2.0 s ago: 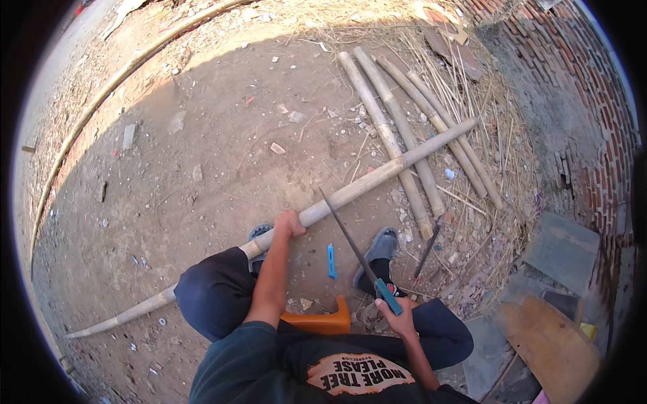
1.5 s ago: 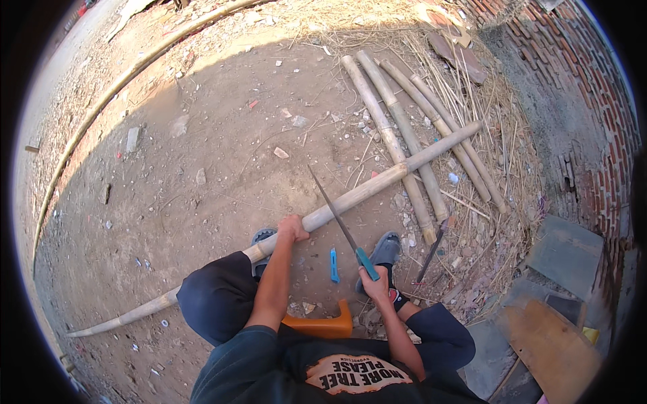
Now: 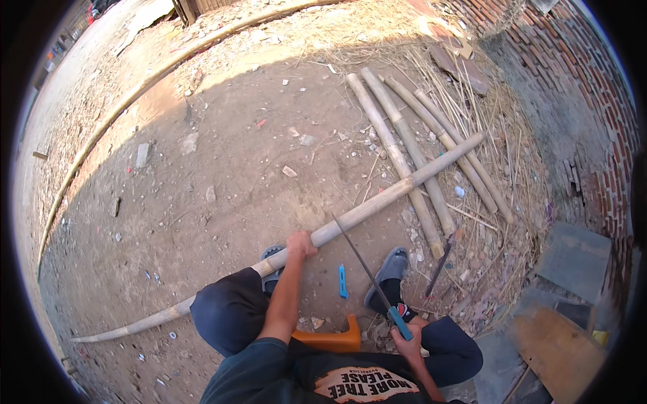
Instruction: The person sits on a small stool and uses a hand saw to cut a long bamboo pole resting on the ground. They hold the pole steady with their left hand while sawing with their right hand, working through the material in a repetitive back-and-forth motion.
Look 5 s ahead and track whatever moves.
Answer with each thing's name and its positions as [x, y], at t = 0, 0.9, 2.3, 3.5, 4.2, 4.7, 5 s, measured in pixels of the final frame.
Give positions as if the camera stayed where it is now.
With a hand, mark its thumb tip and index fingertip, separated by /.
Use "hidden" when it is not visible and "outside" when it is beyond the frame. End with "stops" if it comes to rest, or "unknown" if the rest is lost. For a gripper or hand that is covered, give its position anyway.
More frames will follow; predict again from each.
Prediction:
hand saw with teal handle: [374, 282] [360, 256] [360, 254] [375, 284] [366, 273] [369, 276] [355, 247]
right hand: [392, 328]/[396, 337] [375, 299]/[379, 307] [377, 300]/[383, 308] [389, 330]/[397, 337] [380, 318]/[387, 325] [387, 325]/[393, 331] [371, 298]/[379, 305]

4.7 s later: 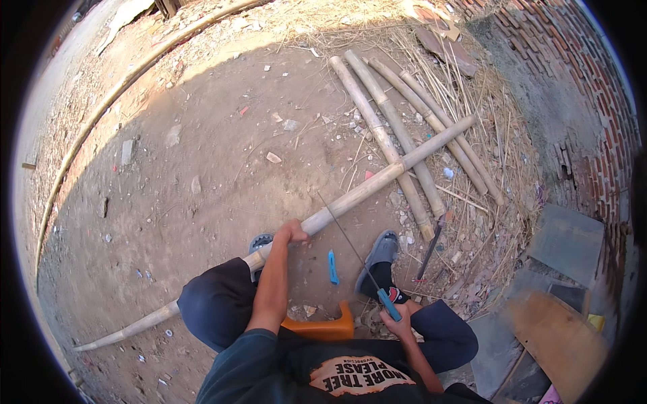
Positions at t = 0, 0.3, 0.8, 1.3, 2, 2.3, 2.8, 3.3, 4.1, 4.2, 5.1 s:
hand saw with teal handle: [361, 261] [346, 232] [344, 228] [339, 216] [356, 246] [355, 246] [345, 227] [352, 239] [389, 212] [395, 219] [373, 246]
left hand: [306, 244]/[302, 238] [307, 239]/[303, 233] [307, 237]/[303, 230] [312, 242]/[305, 232] [312, 243]/[305, 234] [308, 243]/[302, 234] [310, 242]/[306, 232] [310, 240]/[306, 231] [313, 240]/[307, 222] [311, 239]/[302, 218] [302, 249]/[300, 238]
right hand: [381, 310]/[387, 317] [363, 283]/[372, 290] [360, 271]/[368, 278] [353, 261]/[364, 269] [373, 293]/[383, 300] [372, 294]/[380, 300] [360, 272]/[369, 279] [365, 282]/[373, 291] [399, 271]/[404, 284] [404, 278]/[408, 291] [389, 297]/[393, 303]

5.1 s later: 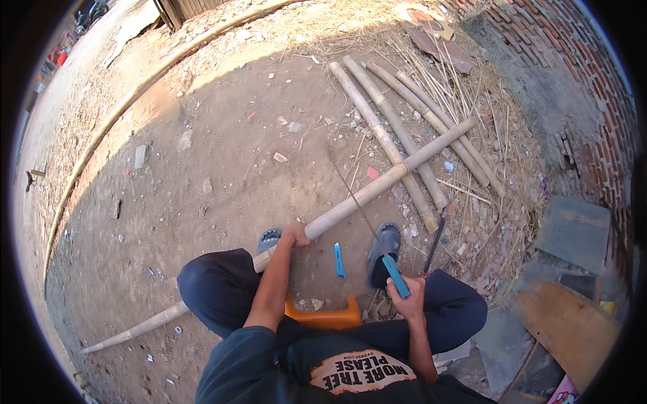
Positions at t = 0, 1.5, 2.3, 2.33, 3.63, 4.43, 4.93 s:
hand saw with teal handle: [372, 231] [359, 240] [361, 255] [364, 257] [355, 242] [348, 234] [361, 245]
right hand: [390, 280]/[394, 286] [375, 281]/[379, 289] [383, 301]/[394, 307] [386, 304]/[397, 310] [375, 291]/[385, 297] [368, 279]/[377, 284] [379, 288]/[387, 292]

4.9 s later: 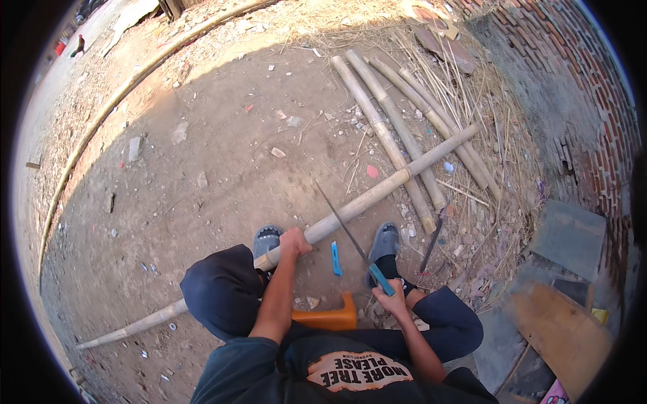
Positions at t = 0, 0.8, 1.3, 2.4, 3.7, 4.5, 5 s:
hand saw with teal handle: [357, 245] [356, 248] [347, 239] [346, 235] [369, 268] stops
right hand: [375, 288]/[383, 293] [375, 295]/[383, 300] [371, 285]/[379, 292] [364, 279]/[372, 284] [388, 311]/[395, 318] stops

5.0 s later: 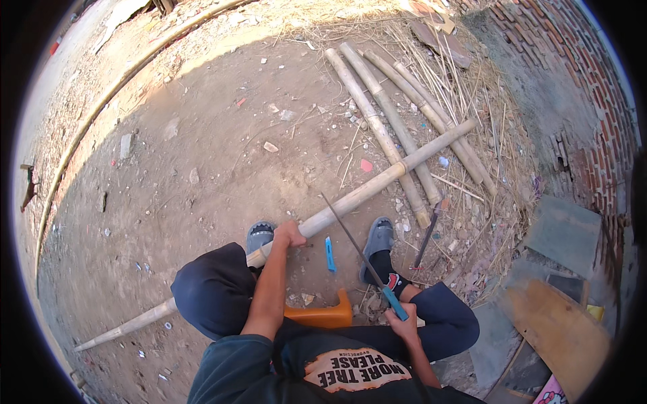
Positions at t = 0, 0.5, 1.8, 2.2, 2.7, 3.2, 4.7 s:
hand saw with teal handle: [366, 263] [359, 252] [359, 261] [339, 226] [356, 243] [361, 264] [357, 199]
right hand: [383, 305]/[392, 312] [375, 295]/[384, 302] [377, 303]/[385, 311] [356, 267]/[363, 273] [375, 285]/[380, 293] [380, 306]/[387, 313] [357, 191]/[368, 200]

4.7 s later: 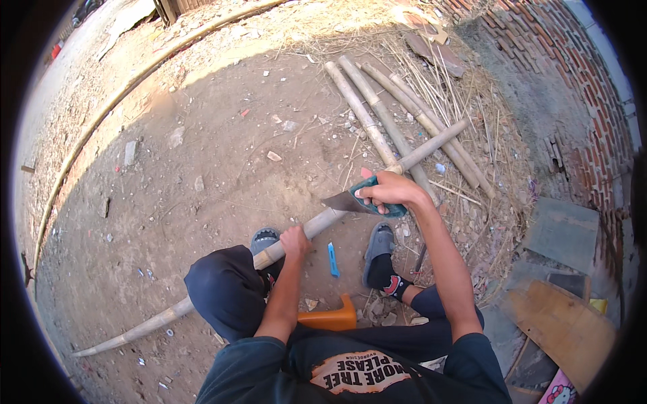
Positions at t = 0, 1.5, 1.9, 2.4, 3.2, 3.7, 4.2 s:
hand saw with teal handle: [359, 202] [372, 129] [443, 213] [418, 218] [377, 225] [361, 250] [355, 243]
right hand: [359, 194]/[370, 202] [452, 136]/[451, 137] [471, 238]/[469, 239] [435, 248]/[434, 251] [395, 262]/[397, 271] [378, 289]/[384, 296] [372, 286]/[381, 289]

